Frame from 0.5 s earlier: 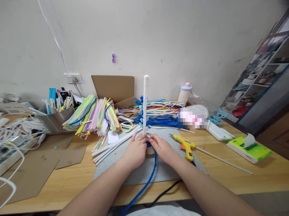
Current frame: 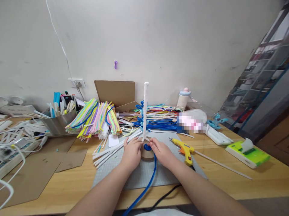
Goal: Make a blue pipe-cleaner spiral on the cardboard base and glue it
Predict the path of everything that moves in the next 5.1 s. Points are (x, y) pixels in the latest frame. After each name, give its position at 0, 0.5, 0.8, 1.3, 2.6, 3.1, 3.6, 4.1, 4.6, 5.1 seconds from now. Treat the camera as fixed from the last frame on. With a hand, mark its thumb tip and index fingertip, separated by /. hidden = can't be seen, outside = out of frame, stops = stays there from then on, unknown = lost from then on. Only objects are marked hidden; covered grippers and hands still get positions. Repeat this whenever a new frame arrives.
yellow hot glue gun: (185, 149) (185, 149) (185, 149) (184, 149) (165, 148) (164, 150) (163, 149) (162, 151) (158, 149) (153, 146)
left hand: (138, 148)/(147, 146) (150, 156)/(152, 146) (150, 154)/(152, 148) (149, 154)/(152, 147) (145, 150)/(150, 147) (145, 150)/(150, 148) (142, 147)/(150, 148) (136, 141)/(144, 141) (134, 139)/(141, 141) (134, 139)/(141, 141)
right hand: (150, 143)/(148, 145) (152, 142)/(150, 139) (154, 138)/(151, 138) (183, 153)/(192, 162) (163, 152)/(163, 155) (162, 153)/(162, 152) (161, 153)/(161, 153) (160, 153)/(161, 156) (157, 152)/(160, 156) (152, 150)/(156, 154)

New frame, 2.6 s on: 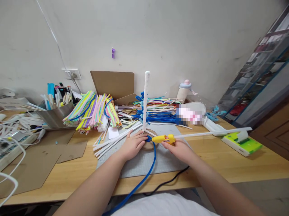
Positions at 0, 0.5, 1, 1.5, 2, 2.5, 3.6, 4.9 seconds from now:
yellow hot glue gun: (165, 139) (163, 141) (163, 140) (161, 141) (158, 140) (153, 137) (150, 133) (158, 130)
left hand: (145, 141)/(150, 139) (145, 141)/(150, 139) (142, 138)/(150, 139) (136, 133)/(144, 132) (133, 131)/(141, 132) stops
right hand: (163, 142)/(162, 145) (161, 143)/(161, 143) (161, 143)/(160, 144) (160, 144)/(161, 146) (156, 143)/(159, 147) (152, 141)/(156, 145) (148, 136)/(153, 137) (156, 134)/(159, 135)

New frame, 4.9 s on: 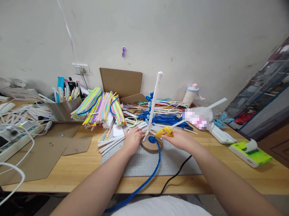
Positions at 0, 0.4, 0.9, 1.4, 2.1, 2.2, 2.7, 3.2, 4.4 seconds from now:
blue pipe cleaner with coiled end: (157, 167) (157, 167) (158, 157) (155, 144) (153, 140) (153, 140) (152, 139) (152, 139) (129, 154)
yellow hot glue gun: (165, 131) (168, 134) (182, 137) (180, 135) (188, 140) stops
left hand: (141, 131)/(146, 133) (145, 134)/(147, 136) (159, 161)/(161, 150) (155, 159)/(158, 149) (152, 156)/(157, 150) (152, 156)/(157, 150) (147, 147)/(152, 146) (145, 145)/(152, 145) (146, 144)/(148, 140)
right hand: (162, 135)/(164, 137) (166, 138)/(168, 140) (178, 136)/(179, 144) (177, 135)/(181, 143) (166, 144)/(156, 143) (166, 144)/(156, 144) (165, 144)/(154, 143) (164, 146)/(153, 144) (163, 148)/(151, 144)

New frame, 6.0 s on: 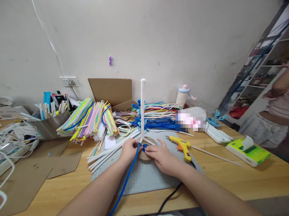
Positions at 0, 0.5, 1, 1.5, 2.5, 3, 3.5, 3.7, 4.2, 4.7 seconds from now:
blue pipe cleaner with coiled end: (130, 171) (133, 170) (132, 169) (131, 169) (133, 168) (133, 168) (134, 169) (134, 169) (136, 169) (146, 174)
left hand: (141, 147)/(139, 147) (143, 147)/(139, 147) (141, 148)/(142, 150) (140, 154)/(142, 157) (139, 156)/(145, 156) (140, 155)/(145, 156) (139, 154)/(144, 157) (139, 153)/(145, 155) (141, 154)/(145, 157) (137, 156)/(146, 156)
right hand: (157, 159)/(143, 155) (157, 159)/(143, 155) (157, 158)/(143, 156) (158, 159)/(143, 155) (157, 159)/(143, 156) (157, 159)/(143, 156) (158, 159)/(143, 156) (158, 159)/(144, 157) (145, 158)/(143, 160) (148, 152)/(147, 158)

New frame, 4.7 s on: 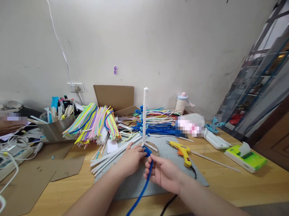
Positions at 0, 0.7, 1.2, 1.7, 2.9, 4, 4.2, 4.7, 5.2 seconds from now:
blue pipe cleaner with coiled end: (149, 177) (171, 166) (170, 167) (172, 169) (175, 179) (171, 177) (169, 175) stops
left hand: (139, 159)/(148, 159) (138, 161)/(150, 155) (138, 161)/(150, 155) (138, 163)/(150, 155) (149, 153)/(149, 150) (150, 152)/(150, 152) (148, 152)/(150, 152) (146, 153)/(151, 151) (150, 157)/(152, 155)
right hand: (150, 155)/(149, 161) (146, 147)/(140, 143) (147, 145)/(143, 147) (149, 147)/(146, 149) (153, 150)/(150, 151) (155, 155)/(152, 157) stops

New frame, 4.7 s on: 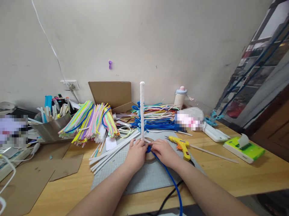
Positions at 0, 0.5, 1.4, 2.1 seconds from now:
left hand: (145, 149)/(150, 148) (149, 153)/(150, 152) (144, 153)/(148, 155) (149, 154)/(151, 151)
right hand: (154, 150)/(152, 154) (154, 150)/(151, 154) (153, 150)/(145, 148) (154, 150)/(145, 148)

